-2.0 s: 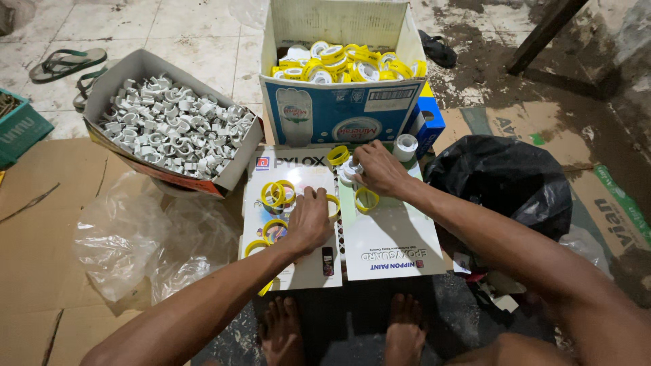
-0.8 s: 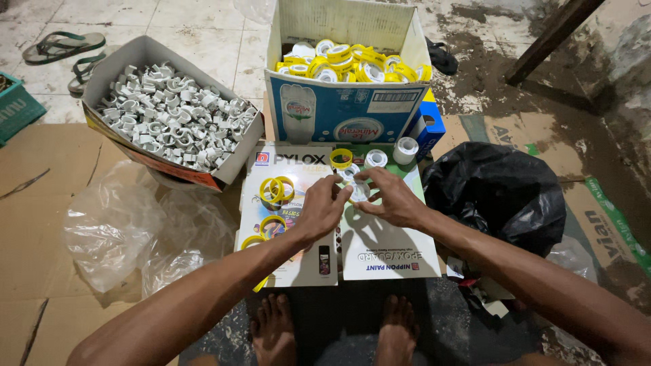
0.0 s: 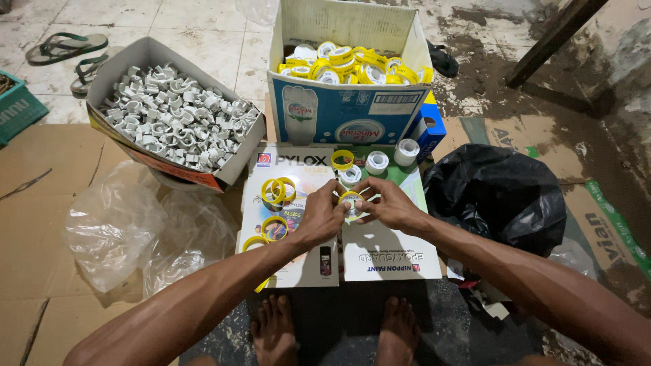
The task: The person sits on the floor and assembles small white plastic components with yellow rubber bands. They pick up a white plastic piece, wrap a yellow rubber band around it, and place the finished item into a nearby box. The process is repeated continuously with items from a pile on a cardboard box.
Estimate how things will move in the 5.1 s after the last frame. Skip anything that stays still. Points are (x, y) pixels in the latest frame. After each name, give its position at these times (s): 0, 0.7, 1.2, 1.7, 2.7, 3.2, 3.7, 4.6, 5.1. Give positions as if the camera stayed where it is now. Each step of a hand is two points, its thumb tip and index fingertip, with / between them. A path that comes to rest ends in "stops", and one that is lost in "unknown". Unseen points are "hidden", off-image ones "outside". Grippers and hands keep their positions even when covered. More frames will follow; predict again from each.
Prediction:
white plastic spool: (351, 207) (341, 104) (325, 75) hidden hidden hidden hidden hidden hidden
yellow ring: (351, 201) (337, 107) hidden hidden hidden hidden hidden hidden hidden
white plastic spool: (350, 176) (350, 176) (350, 176) (351, 178) (335, 208) (336, 207) (342, 207) (320, 69) hidden
yellow ring: hidden (326, 204) (327, 206) (333, 208) (332, 211) (331, 213) (340, 205) (317, 69) hidden
left hand: (347, 204)/(346, 196) (333, 201)/(325, 185) (319, 221)/(325, 201) (335, 224)/(330, 192) (324, 212)/(321, 199) (331, 211)/(325, 209) (344, 206)/(335, 204) (294, 161)/(293, 159) (276, 181)/(268, 170)
right hand: (353, 204)/(351, 190) (337, 122)/(347, 92) (323, 74)/(330, 62) (358, 194)/(353, 179) (334, 221)/(330, 199) (338, 219)/(330, 194) (342, 198)/(333, 186) (320, 89)/(322, 56) (331, 105)/(332, 98)

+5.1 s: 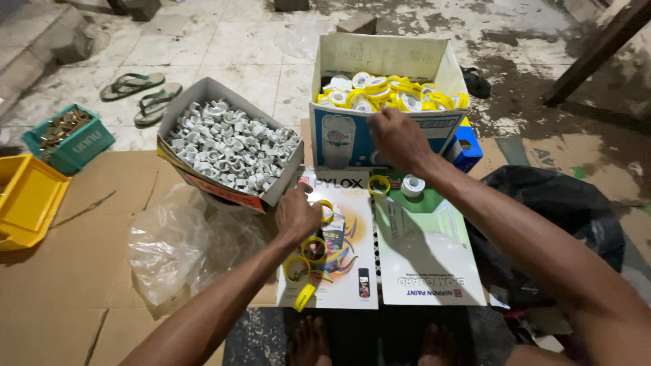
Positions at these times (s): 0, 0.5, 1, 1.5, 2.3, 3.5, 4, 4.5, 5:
white plastic spool: (413, 184) (410, 188) (390, 181) (375, 189) (387, 226) (372, 98) hidden hidden hidden
yellow ring: (378, 185) (378, 185) (378, 185) (373, 197) (387, 222) (368, 100) hidden hidden hidden
white plastic spool: hidden hidden hidden hidden (413, 187) (413, 187) (413, 187) (413, 189) (403, 212)
left hand: (318, 205)/(310, 194) (328, 203)/(325, 199) (340, 205)/(329, 199) (354, 209)/(348, 202) (388, 220)/(383, 218) (372, 218)/(372, 226) (354, 212)/(355, 219) (321, 182)/(321, 191) (338, 226)/(327, 208)
right hand: (371, 133)/(372, 126) (412, 200)/(403, 176) (389, 191)/(389, 168) (374, 206)/(372, 179) (390, 223)/(386, 207) (364, 109)/(373, 85) (376, 125)/(381, 115) (416, 206)/(408, 183) (395, 229)/(396, 204)

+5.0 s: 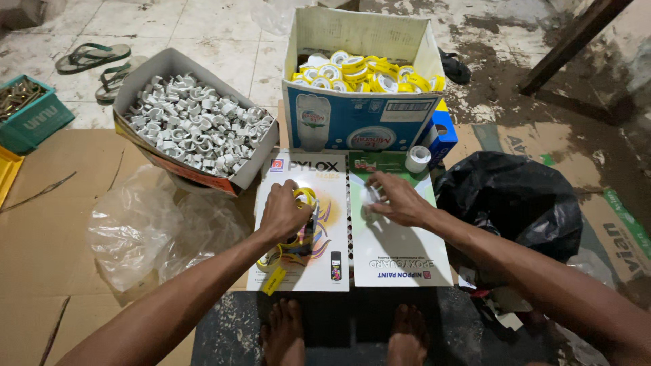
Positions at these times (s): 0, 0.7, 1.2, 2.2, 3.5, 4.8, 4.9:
white plastic spool: (373, 194) (355, 189) (356, 193) (347, 118) hidden hidden hidden
yellow ring: (304, 198) (345, 188) (355, 189) (344, 120) hidden hidden hidden
white plastic spool: (419, 156) (419, 156) (419, 156) hidden (413, 162) (358, 194) (356, 194)
yellow ring: hidden hidden hidden (319, 200) (327, 206) (345, 198) (347, 195)
left hand: (307, 208)/(296, 190) (356, 192)/(355, 185) (359, 193)/(360, 177) (311, 169)/(317, 174) (333, 221)/(323, 195) (355, 210)/(349, 184) (354, 210)/(353, 182)
right hand: (365, 212)/(367, 186) (355, 201)/(353, 169) (361, 191)/(362, 177) (340, 135)/(351, 109) (409, 175)/(407, 152) (351, 207)/(360, 181) (348, 206)/(356, 180)

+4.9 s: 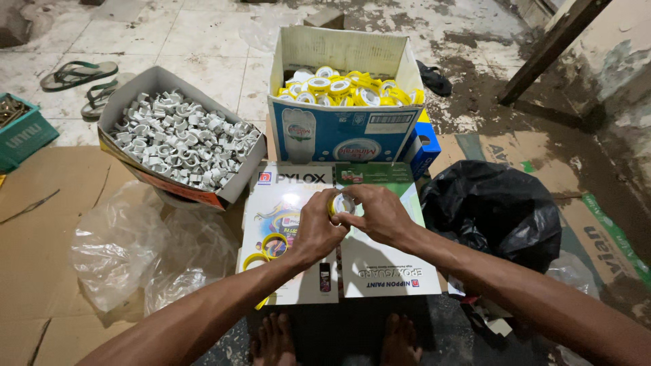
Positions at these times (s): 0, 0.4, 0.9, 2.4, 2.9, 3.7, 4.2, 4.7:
white plastic spool: (343, 204) (344, 204) (346, 217) (338, 202) (341, 95) hidden hidden hidden
yellow ring: (334, 205) (335, 205) (343, 213) (333, 200) (339, 97) hidden hidden hidden
white plastic spool: hidden hidden hidden hidden (387, 213) (391, 215) (391, 212) (360, 215)
yellow ring: (275, 245) (275, 245) (275, 245) (275, 245) hidden hidden (329, 225) (350, 217)
left hand: (341, 220)/(339, 193) (355, 221)/(342, 189) (352, 221)/(343, 213) (338, 200)/(329, 194) (310, 213)/(307, 208) (297, 266)/(289, 223) (327, 241)/(327, 217) (353, 234)/(353, 204)
right hand: (335, 216)/(342, 190) (346, 193)/(342, 187) (348, 212)/(348, 207) (339, 217)/(335, 184) (335, 109)/(349, 84) (387, 225)/(384, 206) (391, 223)/(390, 203) (353, 229)/(361, 201)

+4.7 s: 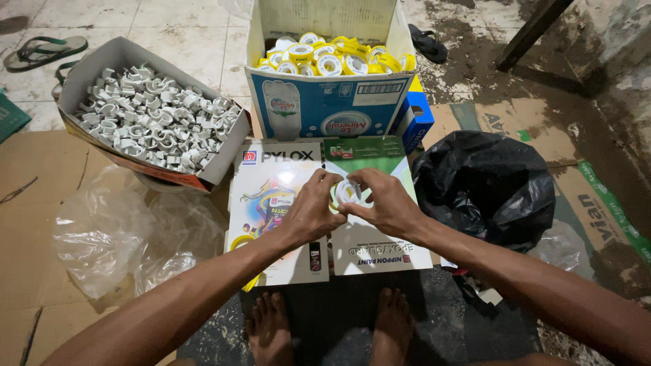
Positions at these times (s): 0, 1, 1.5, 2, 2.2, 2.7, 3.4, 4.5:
white plastic spool: (347, 193) (340, 188) (343, 196) (340, 199) (341, 198) (340, 196) (338, 84) hidden
yellow ring: (336, 195) (328, 192) (340, 194) (339, 194) (340, 194) (339, 191) (334, 88) hidden
left hand: (340, 212)/(341, 182) (349, 205)/(341, 168) (345, 197)/(339, 187) (343, 201)/(336, 189) (340, 200)/(335, 189) (339, 198)/(334, 187) (284, 202)/(284, 199) (267, 286)/(252, 255)
right hand: (341, 208)/(348, 178) (347, 180)/(343, 176) (347, 186)/(347, 181) (345, 190)/(346, 184) (345, 190)/(346, 183) (340, 202)/(342, 180) (349, 85)/(356, 73) (373, 204)/(367, 174)

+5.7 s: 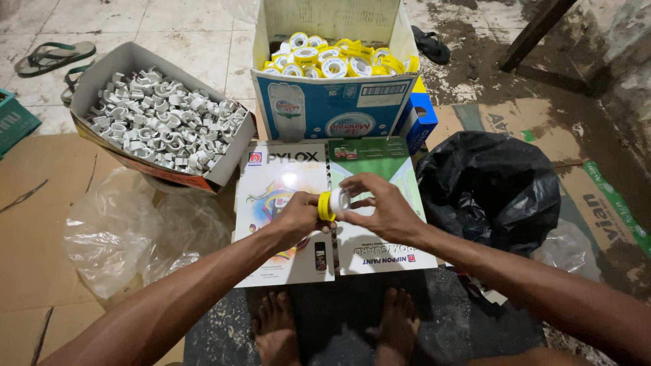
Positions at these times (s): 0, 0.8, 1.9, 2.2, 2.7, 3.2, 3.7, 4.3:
white plastic spool: (340, 202) (336, 201) (336, 199) (333, 192) (307, 84) hidden hidden hidden
yellow ring: (325, 205) (324, 203) (335, 196) (332, 189) (306, 89) hidden hidden hidden
yellow ring: (249, 245) (249, 245) (249, 245) (249, 245) (253, 245) (255, 246) (272, 212) (320, 192)
left hand: (333, 207)/(341, 210) (332, 206)/(341, 203) (340, 198)/(341, 185) (336, 191)/(333, 177) (288, 218)/(282, 198) (262, 255)/(252, 230) (283, 226)/(277, 194) (333, 193)/(324, 187)
right hand: (339, 215)/(340, 183) (332, 216)/(328, 185) (339, 197)/(340, 181) (338, 190)/(339, 177) (313, 77)/(322, 72) (296, 61)/(300, 57) (351, 152)/(353, 145) (383, 176)/(382, 170)

